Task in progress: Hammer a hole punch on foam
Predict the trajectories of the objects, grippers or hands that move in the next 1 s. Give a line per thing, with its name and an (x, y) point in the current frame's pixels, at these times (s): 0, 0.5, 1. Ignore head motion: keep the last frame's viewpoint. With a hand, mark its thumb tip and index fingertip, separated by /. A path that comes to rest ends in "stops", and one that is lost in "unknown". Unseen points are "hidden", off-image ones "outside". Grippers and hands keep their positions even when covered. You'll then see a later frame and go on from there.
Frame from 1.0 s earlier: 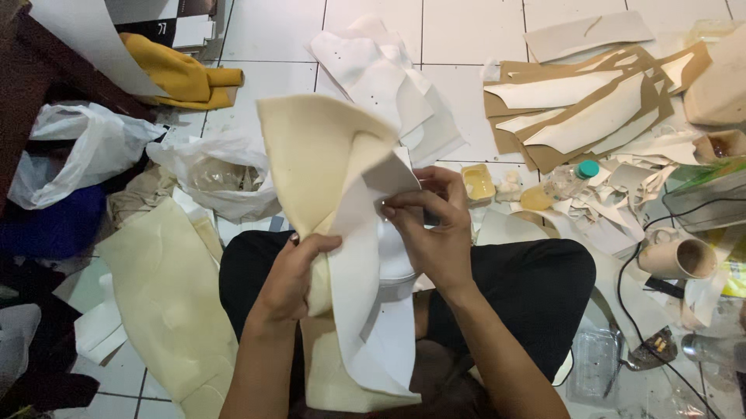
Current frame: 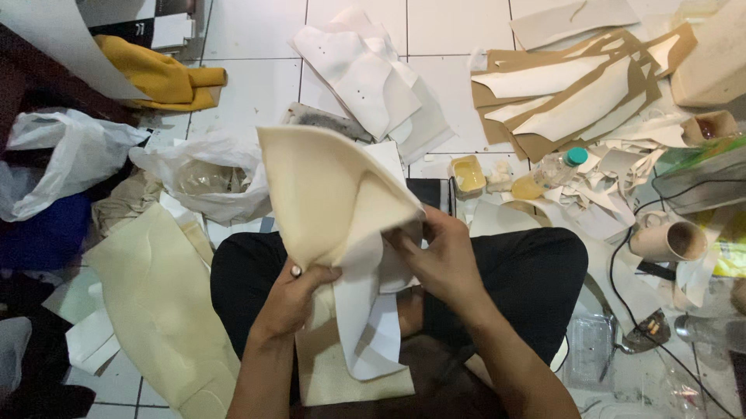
cream foam piece with white fabric layer: (344, 242) (315, 250) (316, 254)
left hand: (336, 280)/(335, 239) (295, 254)/(298, 239) (296, 263)/(306, 249)
right hand: (387, 240)/(393, 220) (455, 238)/(456, 236) (456, 234)/(459, 237)

